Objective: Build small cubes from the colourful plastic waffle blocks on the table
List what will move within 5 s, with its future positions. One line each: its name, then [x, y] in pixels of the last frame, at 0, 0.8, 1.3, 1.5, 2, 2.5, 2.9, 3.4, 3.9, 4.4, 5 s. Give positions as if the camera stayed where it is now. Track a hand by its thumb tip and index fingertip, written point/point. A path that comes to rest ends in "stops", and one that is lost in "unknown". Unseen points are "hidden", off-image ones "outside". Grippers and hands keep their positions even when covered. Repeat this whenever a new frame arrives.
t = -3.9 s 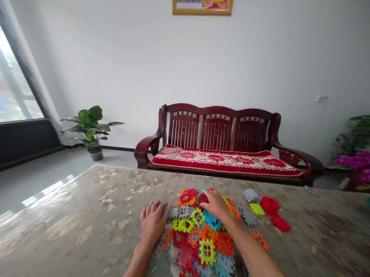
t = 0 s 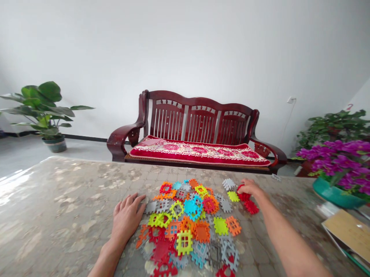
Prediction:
red waffle block: [209, 204] [209, 204] [210, 203] [209, 203] [243, 189] [250, 189] [245, 190] stops
solid red square waffle block: [162, 251] [162, 251] [162, 251] [162, 251] [162, 251] [162, 251] [162, 251] [162, 251] [162, 251] [162, 247] [178, 225]
right hand: [240, 192]/[241, 184] [239, 190]/[239, 185] [208, 208]/[207, 195] [209, 209]/[206, 199] [238, 190]/[240, 185] [247, 189]/[251, 184] [245, 192]/[247, 185] [218, 209]/[213, 201] outside/[162, 235] [169, 264]/[163, 241] [184, 229]/[179, 227]

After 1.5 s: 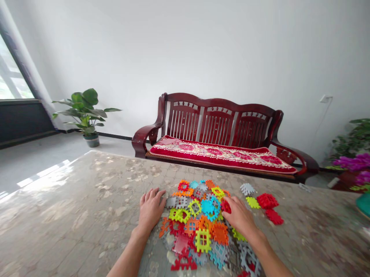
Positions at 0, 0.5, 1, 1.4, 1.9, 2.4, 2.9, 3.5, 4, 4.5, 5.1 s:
red waffle block: [225, 206] [263, 195] [271, 196] [266, 197] stops
solid red square waffle block: [181, 244] [181, 244] [181, 244] [181, 244] [181, 244] [181, 244] [182, 241] [196, 222] hidden hidden hidden
right hand: [226, 212]/[222, 201] [258, 196]/[260, 190] [268, 195]/[273, 191] [266, 199]/[268, 192] [236, 213]/[231, 204] [190, 272]/[182, 230] [189, 258]/[182, 235] [202, 227]/[197, 224] [225, 203]/[221, 194] [211, 205]/[208, 198] [214, 200]/[209, 192]

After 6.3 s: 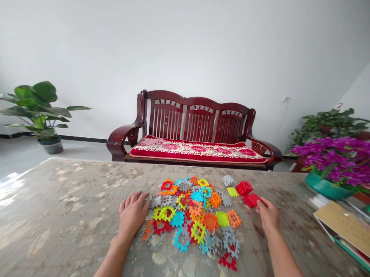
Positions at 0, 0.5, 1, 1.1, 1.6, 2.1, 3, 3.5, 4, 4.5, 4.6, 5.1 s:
red cut-out waffle block: hidden hidden hidden hidden hidden [200, 203] [200, 205] [240, 183] [245, 186] stops
lime green cut-out waffle block: [168, 213] [168, 213] [168, 213] [168, 213] [168, 213] [168, 213] [168, 213] [168, 213] [168, 213] [168, 213] [168, 213] [176, 206]
right hand: [259, 199]/[259, 197] [248, 202]/[254, 196] [221, 212]/[218, 202] [205, 229]/[199, 212] [197, 242]/[182, 226] [201, 207]/[201, 197] [204, 213]/[198, 197] [237, 184]/[240, 180] [244, 182]/[250, 182] [237, 184]/[239, 180] [224, 189]/[225, 182] [166, 233]/[163, 218]

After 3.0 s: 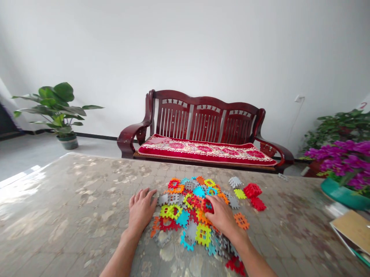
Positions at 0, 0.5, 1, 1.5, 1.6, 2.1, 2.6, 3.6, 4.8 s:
red cut-out waffle block: [207, 205] [248, 185] [254, 188] stops
lime green cut-out waffle block: [175, 212] [175, 212] [175, 212] [175, 212] [175, 212] [183, 205] [191, 198] hidden hidden
right hand: [210, 213]/[204, 197] [245, 186]/[248, 182] [253, 184]/[258, 185] [244, 186]/[247, 181] [231, 190]/[232, 183] [173, 230]/[170, 216] [195, 200]/[191, 202] [176, 225]/[176, 212] [178, 218]/[174, 211]

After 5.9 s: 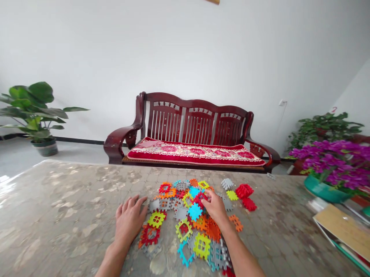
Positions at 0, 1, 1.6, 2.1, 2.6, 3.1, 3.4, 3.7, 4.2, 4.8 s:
red cut-out waffle block: [201, 199] [197, 205] [211, 200] [253, 203] [249, 202] stops
pile of colourful waffle blocks: [192, 221] [192, 221] [192, 221] [192, 221] [192, 221] [192, 221] [189, 223] [182, 224] [182, 221] [181, 221]
left hand: [144, 206]/[145, 199] [144, 206]/[145, 199] [144, 206]/[145, 198] [144, 206]/[145, 199] [143, 206]/[145, 199] [144, 206]/[145, 199] [147, 207]/[147, 198] [146, 207]/[147, 198] [146, 207]/[149, 197] [151, 209]/[158, 199]
right hand: [203, 200]/[203, 191] [201, 213]/[196, 197] [209, 204]/[208, 193] [251, 202]/[259, 197] [243, 201]/[255, 195] [252, 217]/[251, 212] [225, 214]/[222, 208] [217, 210]/[212, 205] [212, 201]/[208, 197] [194, 186]/[193, 182]

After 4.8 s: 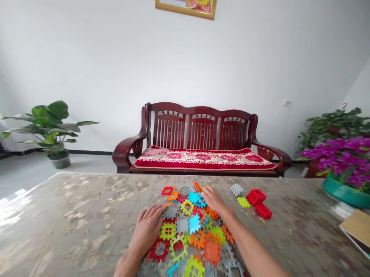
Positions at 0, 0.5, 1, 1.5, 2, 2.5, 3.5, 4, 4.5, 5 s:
pile of colourful waffle blocks: [191, 230] [194, 234] [194, 234] [194, 232] [194, 232] [194, 232] [197, 232] [199, 232] [193, 229] [192, 227]
left hand: [160, 218]/[166, 207] [158, 215]/[163, 205] [159, 211]/[162, 206] [161, 210]/[163, 209] [161, 210]/[163, 208] [159, 212]/[162, 203] unknown
right hand: [203, 192]/[201, 188] [233, 213]/[228, 207] [230, 210]/[226, 205] [229, 210]/[226, 206] [228, 211]/[225, 206] [230, 209]/[225, 206] [232, 211]/[225, 211] [232, 211]/[225, 211] [228, 215]/[225, 209] [229, 214]/[224, 210]

